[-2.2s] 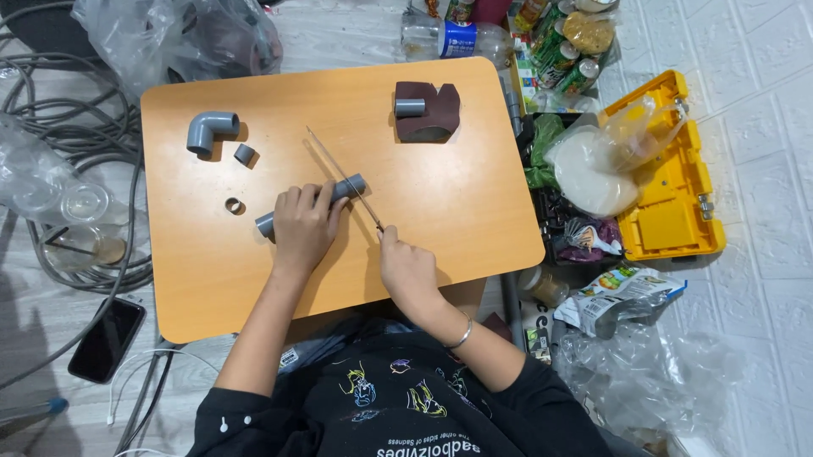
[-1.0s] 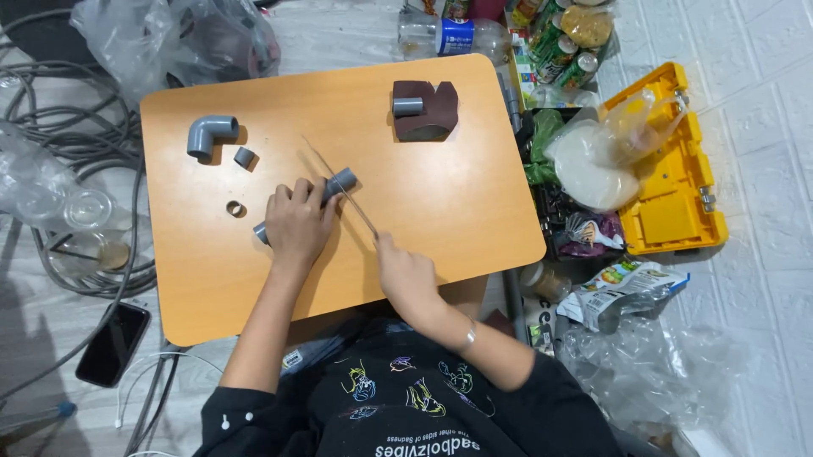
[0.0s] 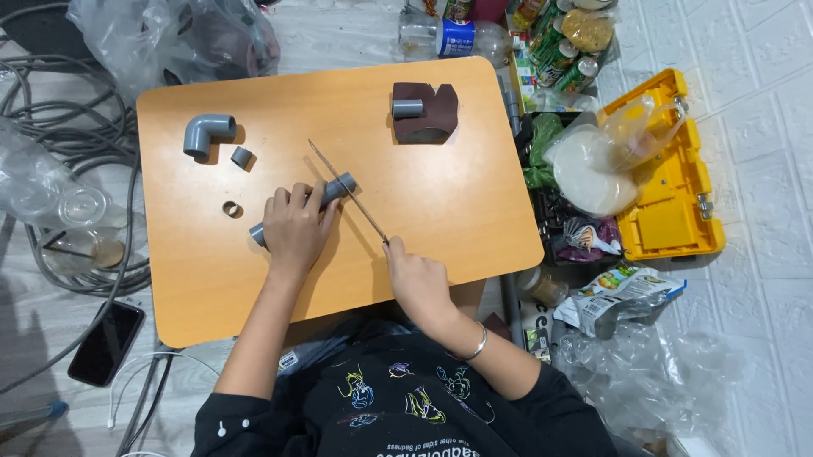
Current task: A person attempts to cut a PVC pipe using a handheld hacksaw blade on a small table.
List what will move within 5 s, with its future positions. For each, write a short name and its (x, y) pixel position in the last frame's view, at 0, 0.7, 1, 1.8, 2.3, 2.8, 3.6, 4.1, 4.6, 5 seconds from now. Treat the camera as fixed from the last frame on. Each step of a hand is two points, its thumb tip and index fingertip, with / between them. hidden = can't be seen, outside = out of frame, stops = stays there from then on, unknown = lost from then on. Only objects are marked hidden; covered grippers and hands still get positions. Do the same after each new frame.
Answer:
hacksaw blade with black handle: (366, 215) (357, 206) (357, 201) (374, 216) (374, 216) (374, 216) (371, 212) (365, 206) (381, 227) (383, 228)
left hand: (337, 196)/(321, 185) (332, 195)/(320, 182) (342, 201)/(329, 191) (342, 194)/(327, 181) (344, 200)/(328, 187) (344, 198)/(330, 184) (343, 198)/(331, 182) (348, 205)/(337, 188) (345, 201)/(330, 189) (344, 199)/(325, 188)
right hand: (384, 248)/(396, 257) (379, 237)/(387, 245) (373, 227)/(381, 237) (442, 282)/(458, 253) (440, 284)/(477, 254) (466, 271)/(471, 269) (399, 251)/(400, 246) (386, 233)/(388, 239) (400, 257)/(407, 265) (404, 255)/(408, 262)

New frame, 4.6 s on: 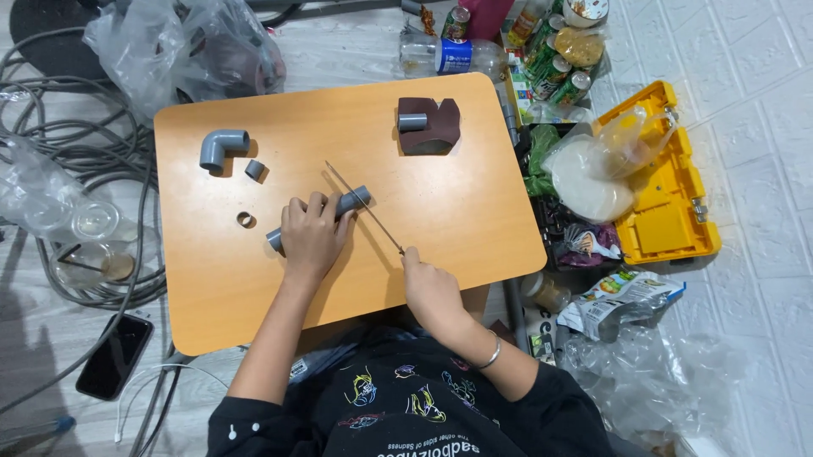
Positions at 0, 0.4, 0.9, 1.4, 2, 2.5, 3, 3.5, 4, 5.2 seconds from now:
hacksaw blade with black handle: (386, 232) (389, 233) (382, 229) (371, 220) (376, 226) (385, 233) (376, 231) (361, 208) (354, 201) (365, 214)
right hand: (405, 261)/(411, 269) (408, 259)/(413, 266) (403, 257)/(409, 264) (386, 245)/(392, 255) (394, 254)/(400, 260) (403, 260)/(412, 266) (396, 261)/(402, 261) (378, 233)/(384, 241) (375, 230)/(382, 242) (386, 246)/(392, 252)

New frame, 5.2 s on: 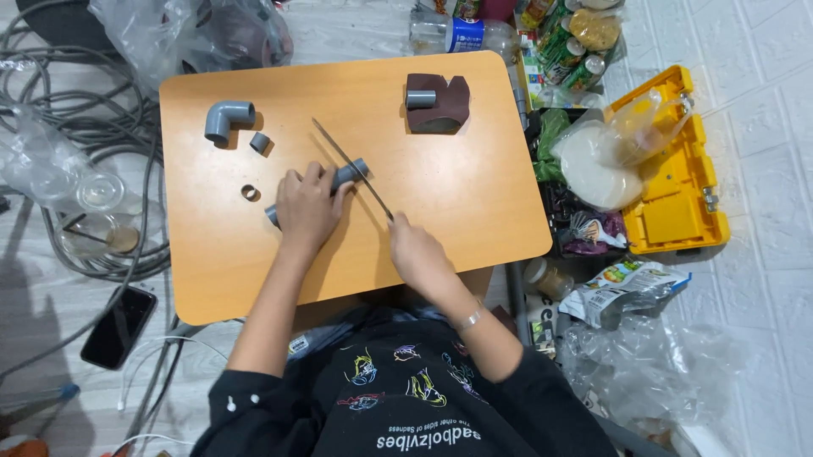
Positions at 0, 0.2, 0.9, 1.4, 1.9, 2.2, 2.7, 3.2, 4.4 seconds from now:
gray PVC pipe, long straight piece: (318, 192) (323, 197) (323, 201) (323, 199) (322, 211) (316, 222) (322, 207) (316, 196) (321, 200)
hacksaw blade with black handle: (372, 190) (371, 188) (368, 192) (367, 191) (357, 192) (354, 192) (363, 189) stops
left hand: (350, 183)/(332, 172) (355, 192)/(341, 176) (350, 198)/(343, 180) (355, 195)/(341, 179) (346, 204)/(333, 199) (336, 208)/(324, 207) (351, 198)/(331, 173) (351, 189)/(334, 175) (354, 188)/(336, 178)
right hand: (393, 224)/(398, 231) (390, 219)/(394, 230) (393, 225)/(397, 233) (391, 223)/(395, 230) (394, 224)/(401, 221) (387, 224)/(398, 231) (386, 215)/(395, 220) (380, 210)/(387, 219) (382, 215)/(389, 224)

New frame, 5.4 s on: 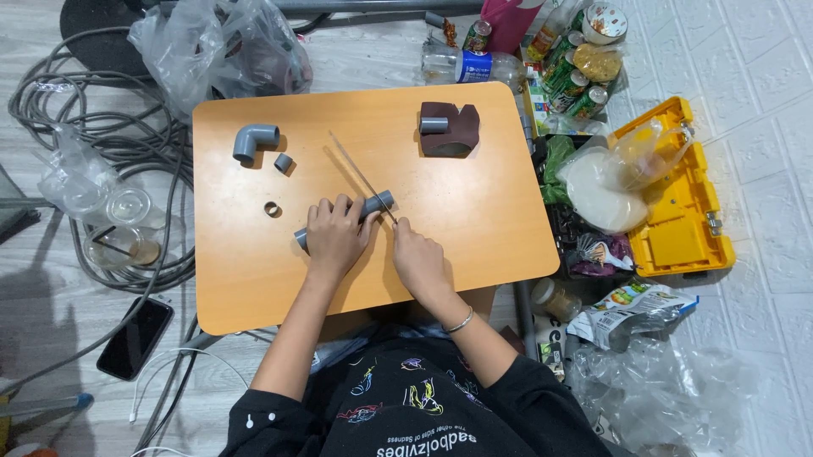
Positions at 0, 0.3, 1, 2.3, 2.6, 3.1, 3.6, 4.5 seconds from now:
hacksaw blade with black handle: (382, 203) (398, 228) (381, 211) (381, 209) (376, 198) (395, 224) (395, 224) (382, 208)
right hand: (395, 227)/(399, 240) (412, 252)/(418, 263) (420, 224)/(416, 222) (400, 240)/(410, 252) (391, 226)/(398, 239) (409, 250)/(419, 262) (412, 255)/(424, 264) (397, 236)/(404, 251)

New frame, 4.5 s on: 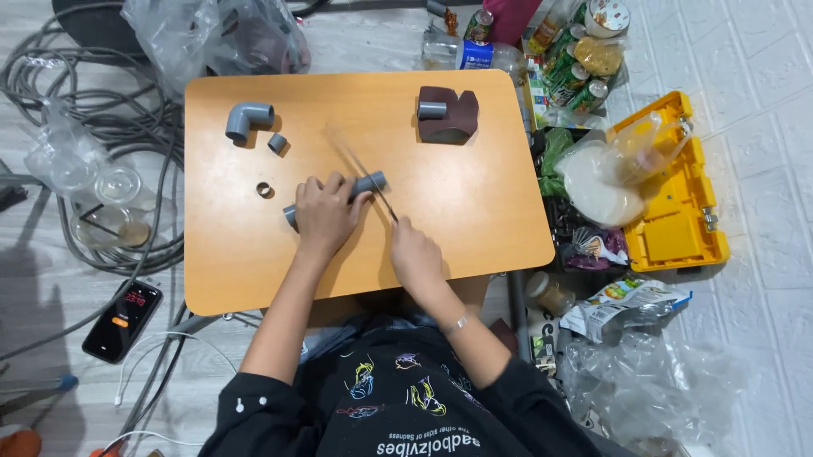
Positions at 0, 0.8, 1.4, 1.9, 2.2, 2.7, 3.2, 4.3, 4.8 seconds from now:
hacksaw blade with black handle: (380, 194) (381, 188) (386, 192) (381, 180) (392, 199) (391, 199) (381, 179) (377, 190) (372, 179)
right hand: (395, 223)/(401, 238) (393, 217)/(404, 222) (392, 216)/(403, 227) (391, 210)/(401, 221) (401, 231)/(413, 240) (402, 234)/(413, 243) (394, 210)/(402, 221) (398, 228)/(409, 239) (386, 213)/(396, 224)

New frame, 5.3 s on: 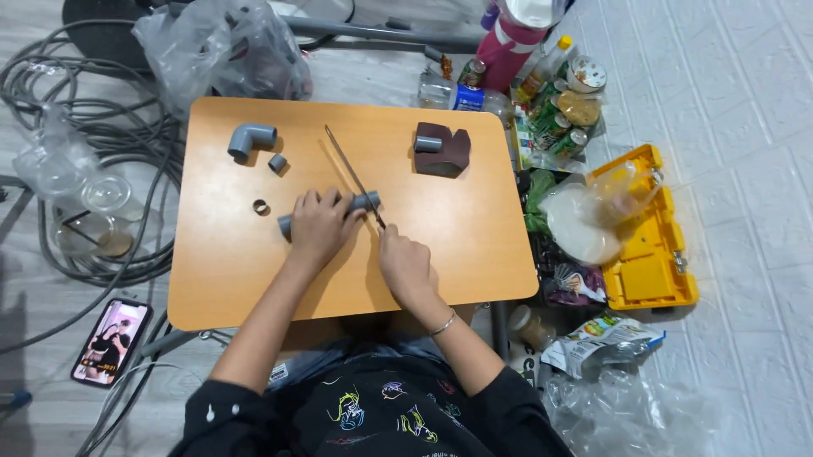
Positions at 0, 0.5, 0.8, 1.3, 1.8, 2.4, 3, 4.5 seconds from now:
gray PVC pipe, long straight piece: (329, 212) (330, 197) (331, 196) (331, 195) (331, 195) (331, 195) (331, 198) (327, 204)
hacksaw blade with black handle: (371, 204) (373, 197) (388, 224) (394, 231) stops
left hand: (361, 211)/(350, 197) (362, 196)/(350, 183) (363, 194)/(351, 181) (361, 192)/(347, 177) (360, 192)/(347, 175) (360, 192)/(347, 175) (360, 195)/(347, 178) (359, 201)/(347, 186)
right hand: (381, 232)/(389, 244) (383, 227)/(390, 241) (403, 260)/(410, 276) (467, 343)/(469, 328) (479, 336)/(477, 327) (465, 331)/(475, 324) (456, 335)/(450, 340) (407, 266)/(408, 262)

